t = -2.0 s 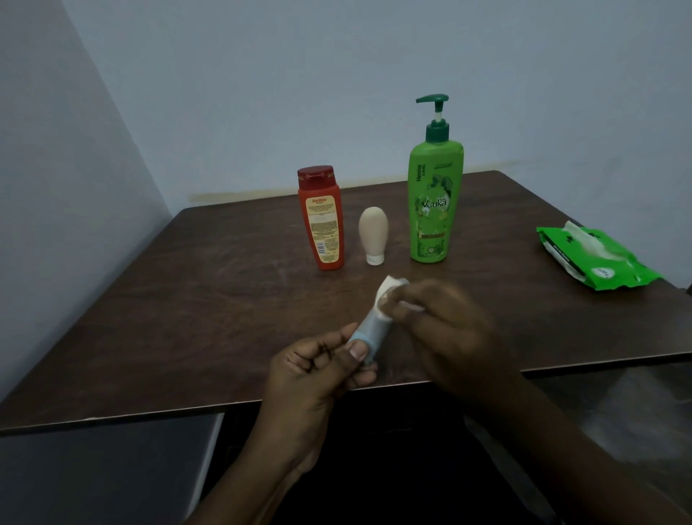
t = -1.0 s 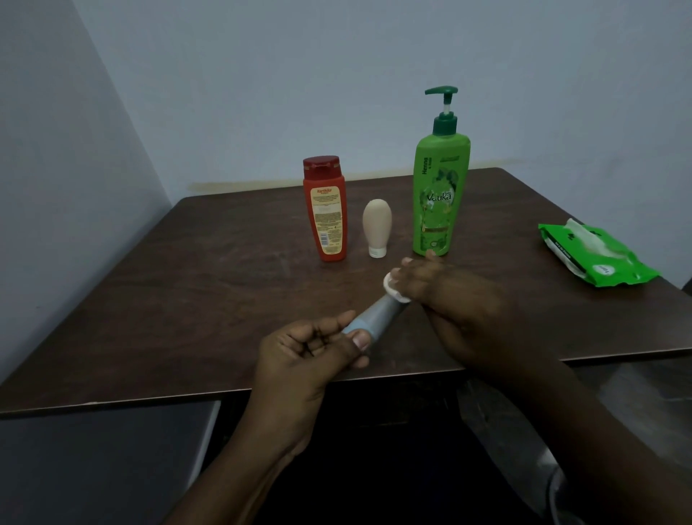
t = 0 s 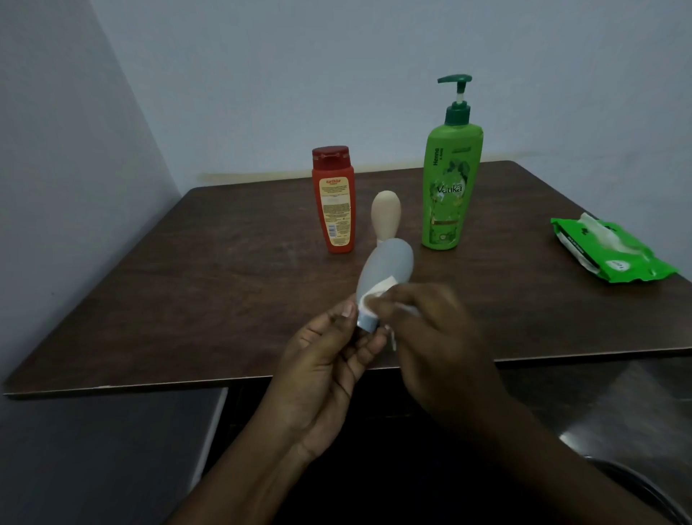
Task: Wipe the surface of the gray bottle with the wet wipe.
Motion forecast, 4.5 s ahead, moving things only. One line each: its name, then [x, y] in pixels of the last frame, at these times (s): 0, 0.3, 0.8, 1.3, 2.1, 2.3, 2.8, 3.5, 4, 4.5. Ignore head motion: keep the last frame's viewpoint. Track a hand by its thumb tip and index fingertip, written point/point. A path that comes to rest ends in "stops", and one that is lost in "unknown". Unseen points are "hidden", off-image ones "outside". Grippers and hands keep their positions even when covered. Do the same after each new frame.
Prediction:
gray squeeze bottle: [384, 275] [388, 289] [390, 290] [383, 282] [381, 287] [381, 283] [381, 278] [375, 279] [363, 293] [368, 280]
white wet wipe: [379, 293] [414, 264] [417, 259] [397, 275] [407, 272] [390, 290] [383, 295] [395, 253] [365, 275] [354, 300]
left hand: [354, 309]/[375, 303] [361, 315]/[381, 309] [355, 316]/[376, 308] [362, 316]/[372, 297] [352, 309]/[374, 309] [353, 308]/[385, 312] [357, 306]/[384, 308] [355, 311]/[368, 304] [368, 328]/[324, 284] [364, 328]/[319, 276]
right hand: [400, 315]/[378, 295] [434, 280]/[416, 258] [438, 277]/[424, 257] [420, 292]/[405, 270] [429, 287]/[414, 265] [408, 309]/[389, 293] [397, 315]/[385, 296] [416, 270]/[401, 253] [384, 296]/[368, 273] [376, 320]/[363, 294]

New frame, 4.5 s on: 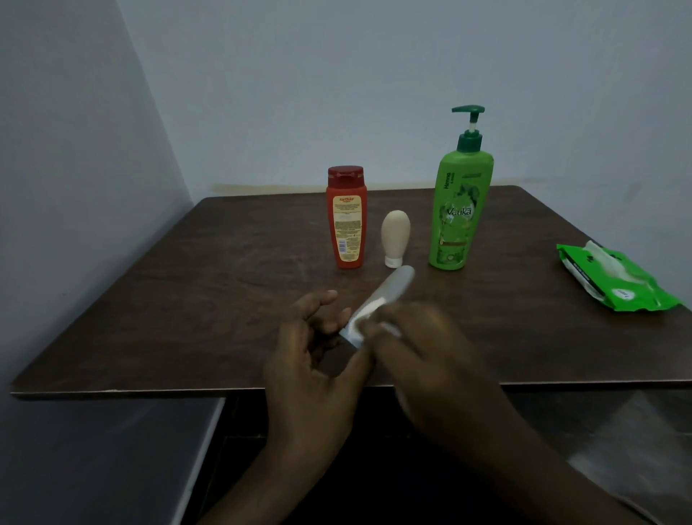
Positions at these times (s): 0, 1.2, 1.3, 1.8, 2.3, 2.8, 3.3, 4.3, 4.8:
gray squeeze bottle: [382, 299] [398, 322] [422, 302] [433, 360] [424, 341] [416, 293] [393, 274] [353, 277] [359, 280]
white wet wipe: [367, 317] [406, 299] [382, 323] [411, 332] [431, 308] [455, 289] [436, 256] [384, 311] [416, 333]
left hand: [375, 345]/[335, 292] [372, 364]/[380, 334] [373, 370]/[382, 342] [399, 392]/[412, 369] [381, 371]/[390, 345] [393, 335]/[393, 311] [390, 302]/[398, 295] [367, 289]/[375, 282] [363, 295]/[375, 278]
right hand: [387, 338]/[375, 312] [429, 325]/[401, 299] [414, 348]/[384, 329] [423, 323]/[403, 331] [443, 303]/[423, 303] [456, 299]/[457, 265] [463, 273]/[445, 244] [415, 330]/[389, 305] [430, 310]/[406, 290]

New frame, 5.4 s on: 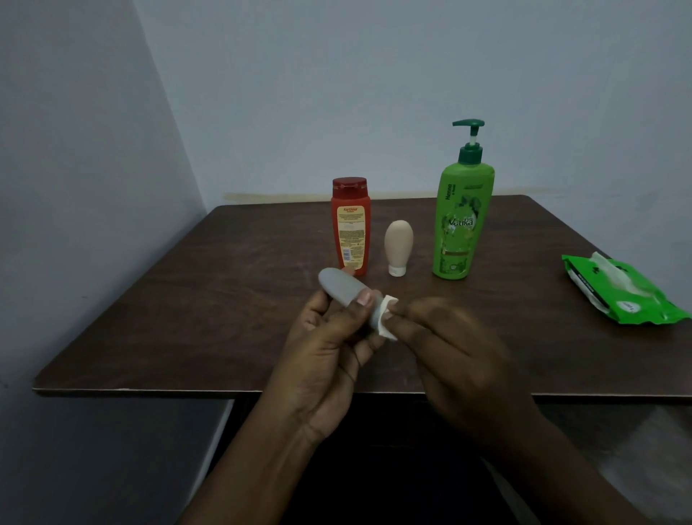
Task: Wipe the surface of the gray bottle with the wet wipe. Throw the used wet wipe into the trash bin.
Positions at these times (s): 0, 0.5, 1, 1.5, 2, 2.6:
gray squeeze bottle: [351, 292] [360, 301] [364, 301] [306, 254] [307, 246] [310, 247]
white wet wipe: [386, 317] [435, 309] [385, 310] [405, 318] [443, 337] [448, 328]
left hand: [367, 298]/[367, 275] [352, 294]/[365, 282] [361, 296]/[381, 289] [321, 269]/[303, 244] [310, 258]/[306, 236] [308, 254]/[284, 217]
right hand: [415, 335]/[392, 311] [448, 309]/[425, 289] [409, 324]/[395, 298] [424, 332]/[408, 306] [456, 339]/[444, 317] [453, 334]/[448, 306]

